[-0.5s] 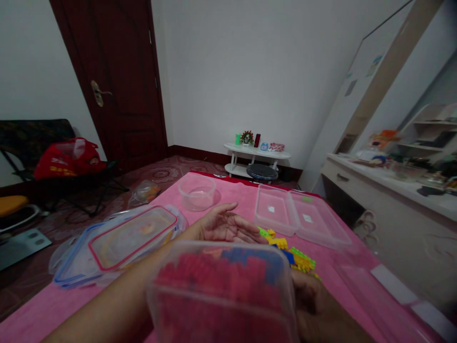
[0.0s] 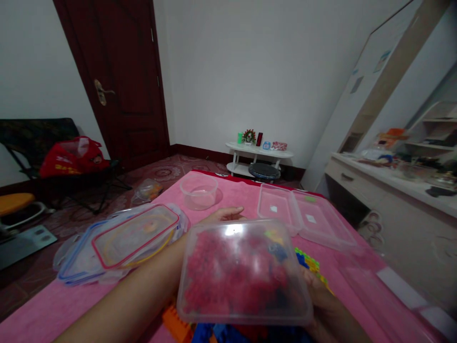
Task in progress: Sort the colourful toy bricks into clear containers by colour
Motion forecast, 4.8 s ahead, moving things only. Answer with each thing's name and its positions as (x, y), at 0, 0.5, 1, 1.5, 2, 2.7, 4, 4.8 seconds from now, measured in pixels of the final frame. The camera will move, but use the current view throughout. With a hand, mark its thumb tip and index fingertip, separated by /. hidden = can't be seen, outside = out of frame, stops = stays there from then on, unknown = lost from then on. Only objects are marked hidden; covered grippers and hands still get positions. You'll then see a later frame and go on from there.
small clear rectangular container: (243, 272) (279, 200) (232, 198) (239, 200) stops
batch of red toy bricks: (236, 274) (224, 281) stops
right hand: (294, 278)/(282, 272) (309, 234)/(306, 220) (244, 203)/(245, 205) (256, 203)/(256, 199) (405, 288)/(402, 281) (381, 318)/(374, 320) (294, 239)/(287, 236) (282, 230)/(278, 230)

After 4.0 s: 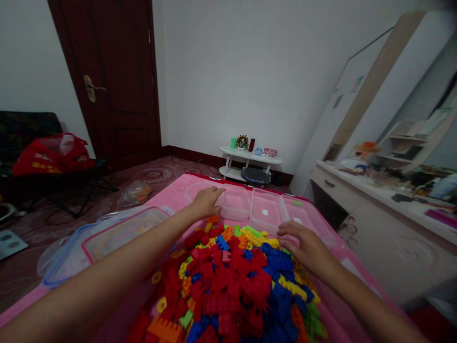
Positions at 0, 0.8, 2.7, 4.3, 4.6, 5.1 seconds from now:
pile of mixed colourful toy bricks: (232, 286) (232, 286) (237, 306) (239, 288) (236, 281) (238, 279)
left hand: (219, 209)/(225, 193) (234, 215)/(237, 203) outside/(157, 295) outside/(215, 309) (214, 314)/(223, 288) (238, 227)/(246, 215)
right hand: (283, 239)/(277, 237) (272, 232)/(269, 232) unknown

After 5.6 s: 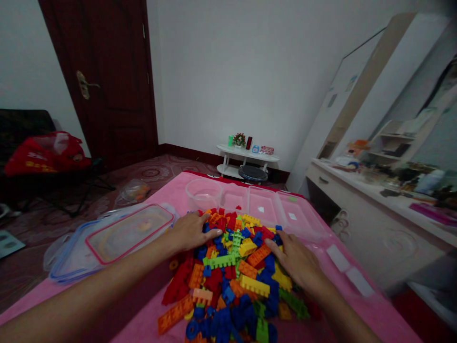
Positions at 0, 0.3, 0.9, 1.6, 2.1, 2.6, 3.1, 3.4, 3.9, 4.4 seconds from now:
left hand: (221, 231)/(210, 219) (228, 238)/(219, 218) (216, 254)/(229, 210) (192, 314)/(204, 236) (220, 274)/(227, 227) outside/(220, 299) (222, 222)/(218, 211) (219, 219)/(209, 212) (235, 228)/(236, 223) (161, 319)/(179, 253)
right hand: (269, 238)/(276, 233) (253, 231)/(255, 227) (268, 248)/(263, 222) (260, 306)/(266, 250) (249, 263)/(257, 220) outside/(239, 316) (268, 237)/(273, 230) (266, 234)/(275, 236) (255, 225)/(252, 222) (302, 326)/(303, 289)

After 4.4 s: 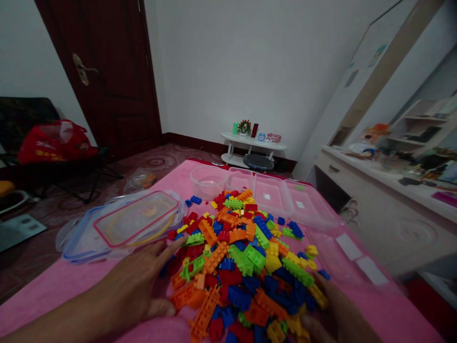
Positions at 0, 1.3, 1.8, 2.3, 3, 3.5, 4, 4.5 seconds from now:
left hand: (169, 300)/(184, 239) outside/(209, 278) (233, 243)/(236, 211) outside (242, 193)/(242, 190) (244, 213)/(250, 208) (245, 200)/(250, 193) (242, 200)/(242, 200)

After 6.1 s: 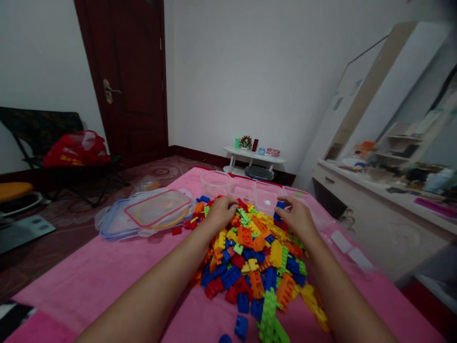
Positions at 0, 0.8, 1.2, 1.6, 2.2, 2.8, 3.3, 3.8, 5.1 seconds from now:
blue toy brick: (281, 205) (275, 205) (270, 210) (247, 193) (234, 194) (242, 198) (243, 205) (224, 178) (215, 188)
orange toy brick: hidden hidden hidden hidden hidden hidden hidden (243, 217) (261, 217)
left hand: (236, 207)/(240, 205) (257, 217)/(263, 216) (260, 219)/(264, 213) (253, 200)/(252, 201) (236, 192)/(239, 193) (255, 203)/(250, 202) (252, 210)/(249, 202) (236, 177)/(235, 179) (255, 206)/(256, 206)
right hand: (277, 209)/(276, 201) (279, 198)/(279, 194) (273, 203)/(273, 199) (278, 206)/(274, 200) (275, 223)/(273, 221) (268, 214)/(262, 209) (266, 213)/(263, 207) (267, 199)/(265, 197) (258, 225)/(254, 197)

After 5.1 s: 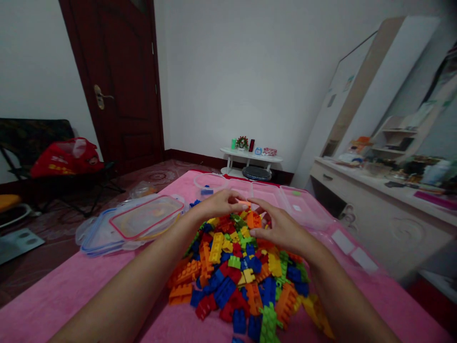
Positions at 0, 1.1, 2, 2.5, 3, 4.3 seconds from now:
orange toy brick: (254, 221) (334, 248) (334, 248) (334, 248) (334, 248) hidden
orange toy brick: hidden hidden (260, 206) (287, 202) (323, 245) hidden
long orange toy brick: hidden hidden (238, 201) (280, 193) (329, 245) hidden
left hand: (249, 209)/(250, 209) (235, 225)/(237, 216) (243, 190)/(238, 203) (265, 206)/(265, 202) (254, 228)/(263, 218) (252, 214)/(258, 212)

